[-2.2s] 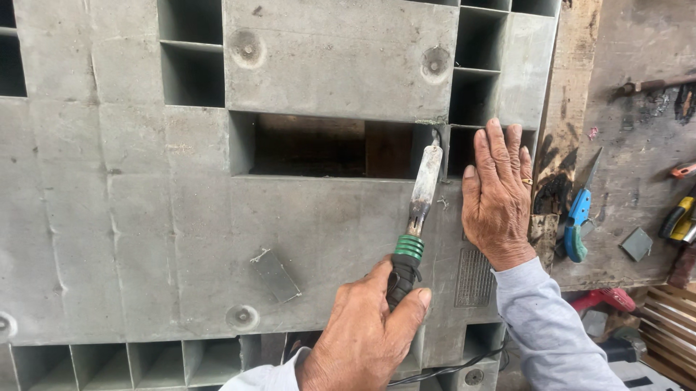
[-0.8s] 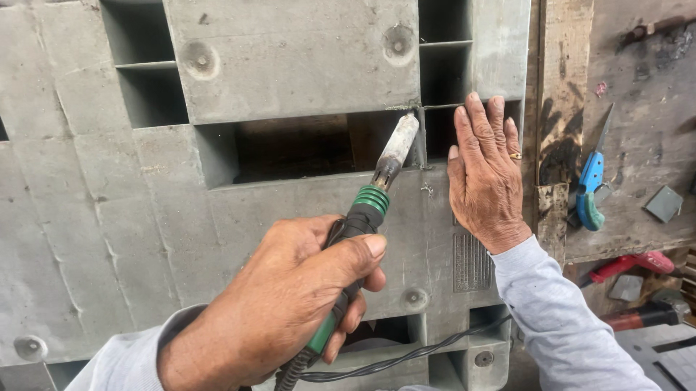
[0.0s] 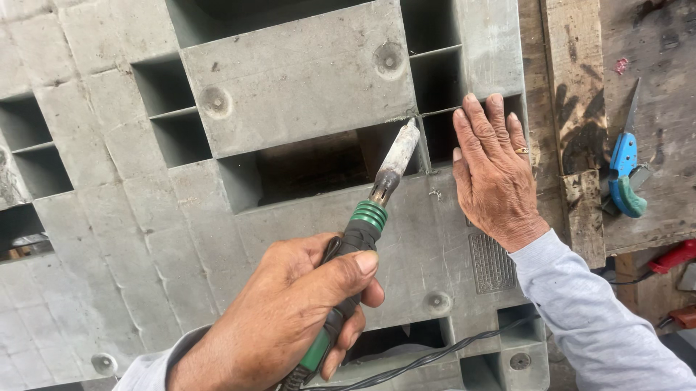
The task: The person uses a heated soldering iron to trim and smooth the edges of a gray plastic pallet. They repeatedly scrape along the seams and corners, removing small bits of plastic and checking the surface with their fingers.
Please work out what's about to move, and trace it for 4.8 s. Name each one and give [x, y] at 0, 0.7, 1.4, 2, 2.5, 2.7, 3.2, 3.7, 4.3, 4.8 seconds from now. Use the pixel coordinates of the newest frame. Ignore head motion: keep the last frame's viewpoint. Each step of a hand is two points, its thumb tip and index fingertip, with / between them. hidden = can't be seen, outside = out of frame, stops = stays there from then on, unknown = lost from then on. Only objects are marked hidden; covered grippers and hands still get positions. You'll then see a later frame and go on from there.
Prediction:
green-handled soldering iron: [368, 217] [380, 226] [376, 241] [395, 253] [400, 253] [398, 250] [376, 236] [367, 222] [363, 222] [361, 214]
left hand: [366, 257]/[361, 286] [391, 269]/[382, 296] [382, 283]/[381, 305] [408, 305]/[409, 321] [416, 307]/[415, 292] [414, 303]/[412, 300] [385, 287]/[379, 314] [377, 270]/[370, 292] [374, 271]/[365, 298] [372, 260]/[363, 291]

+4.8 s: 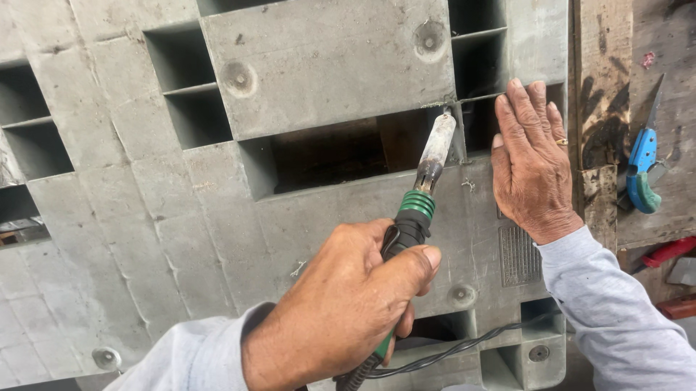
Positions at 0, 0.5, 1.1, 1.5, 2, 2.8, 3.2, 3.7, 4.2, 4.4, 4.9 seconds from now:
green-handled soldering iron: [416, 205] [402, 218] [379, 194] [383, 215] [421, 210] [431, 203] [420, 206] [424, 198] [429, 200] [430, 198] [435, 192]
left hand: [431, 256]/[418, 288] [400, 247]/[387, 277] [353, 202]/[342, 246] [351, 233]/[351, 272] [405, 220]/[403, 282] [426, 239]/[419, 285] [412, 232]/[398, 293] [422, 227]/[413, 286] [427, 235]/[418, 293] [430, 234]/[423, 295] [439, 217]/[430, 278]

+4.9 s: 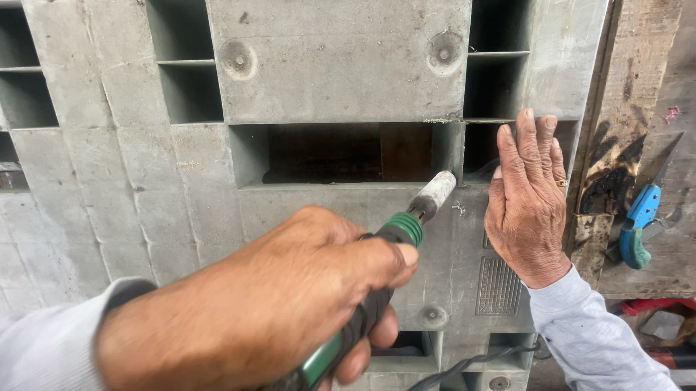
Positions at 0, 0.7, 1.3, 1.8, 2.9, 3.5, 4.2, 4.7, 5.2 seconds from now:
green-handled soldering iron: [403, 229] [404, 219] [399, 224] [404, 196] [400, 223] [388, 229] [428, 299] [428, 340] [522, 364]
left hand: [400, 258]/[379, 318] [407, 248]/[389, 310] [395, 253]/[378, 315] [404, 231]/[373, 303] [392, 254]/[368, 315] [373, 237]/[343, 319] [414, 307]/[411, 363] outside/[421, 339] outside/[491, 378]
right hand: [503, 171]/[505, 129] [505, 170]/[507, 128] [506, 170]/[506, 127] [506, 172]/[507, 127] [505, 170]/[508, 128] [504, 172]/[506, 126] [509, 160]/[518, 114] outside/[423, 355] outside/[486, 340]

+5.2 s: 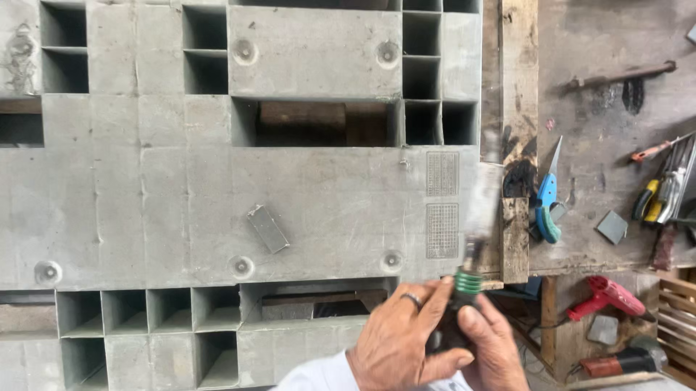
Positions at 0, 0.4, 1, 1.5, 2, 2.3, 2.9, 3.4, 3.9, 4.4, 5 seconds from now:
green-handled soldering iron: [469, 277] [583, 269] [612, 240] [572, 253] [560, 245] [576, 241] [616, 248] [660, 259] [664, 276] [667, 267] [564, 234]
gray plastic pallet: [234, 174] [234, 174] [215, 197] [204, 188] [199, 195] [257, 110] stops
hand saw with white taped handle: hidden hidden [448, 129] [448, 129] [448, 129] [448, 129] [482, 110] [580, 179] [579, 196] [621, 186] hidden
left hand: [463, 359]/[444, 280] [494, 232]/[472, 191] [376, 162]/[362, 157] [356, 148]/[346, 160] [363, 155]/[353, 163] [484, 199]/[474, 191] [498, 163]/[491, 171] [600, 245]/[591, 245] [596, 259]/[588, 256] [627, 247]/[620, 247] [478, 180]/[470, 175]
right hand: [466, 311]/[445, 286] [581, 300]/[575, 279] [626, 271]/[612, 246] [585, 283]/[563, 269] [569, 268]/[545, 259] [588, 267]/[565, 262] [624, 269]/[600, 259] [670, 286]/[637, 269] [674, 299]/[640, 283] [684, 289]/[644, 275] [585, 268]/[566, 251]

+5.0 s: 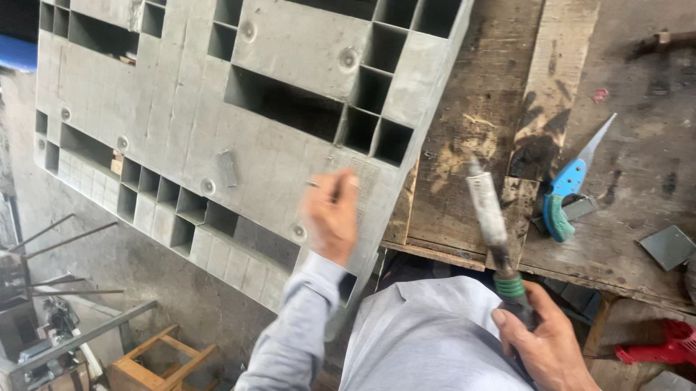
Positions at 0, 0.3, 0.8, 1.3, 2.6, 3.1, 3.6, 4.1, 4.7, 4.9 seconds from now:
green-handled soldering iron: [503, 269] [451, 253] [454, 242] [462, 237] [462, 257] [460, 282] [488, 321] [507, 289] [424, 180] [378, 163]
gray plastic pallet: [228, 136] [209, 118] [228, 113] [234, 113] [233, 127] [228, 145] [233, 144] [349, 63] stops
left hand: [352, 178]/[354, 172] [350, 144]/[346, 144] [368, 140]/[359, 131] [366, 135]/[362, 133] [369, 137]/[367, 135] [373, 145]/[363, 148] [360, 147]/[338, 145] [505, 349]/[513, 317] [423, 220]/[427, 209] [388, 199]/[389, 189]
right hand: [496, 310]/[504, 289] [443, 291]/[450, 279] [447, 278]/[457, 271] [460, 275]/[463, 262] [452, 296]/[454, 285] [448, 324]/[450, 306] [462, 357]/[468, 334] [527, 370]/[539, 302] outside outside

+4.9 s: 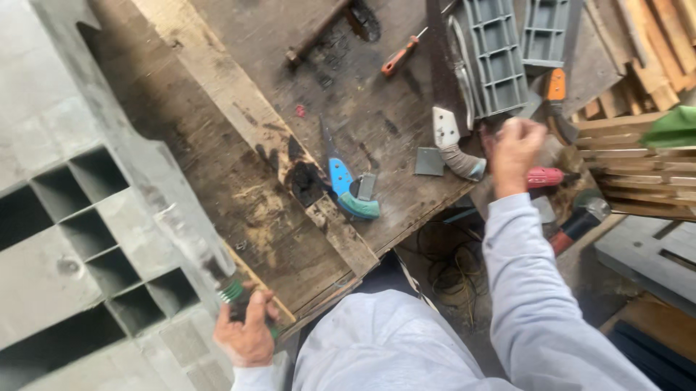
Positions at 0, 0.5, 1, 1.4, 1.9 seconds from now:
green-handled soldering iron: [221, 278] [216, 292] [226, 299] [132, 388] [113, 377]
hand saw with white taped handle: [444, 110] [399, 126] [370, 119] stops
yellow-handled pliers: hidden [432, 111] [440, 106] [419, 200] [236, 261]
left hand: [260, 293]/[253, 283] [249, 311]/[241, 301] [258, 313]/[254, 301] [177, 375]/[179, 361] [138, 372]/[143, 358]
right hand: [509, 118]/[516, 119] [400, 179]/[400, 157] [437, 123]/[451, 110] [437, 216]/[408, 199] [272, 263]/[260, 258]

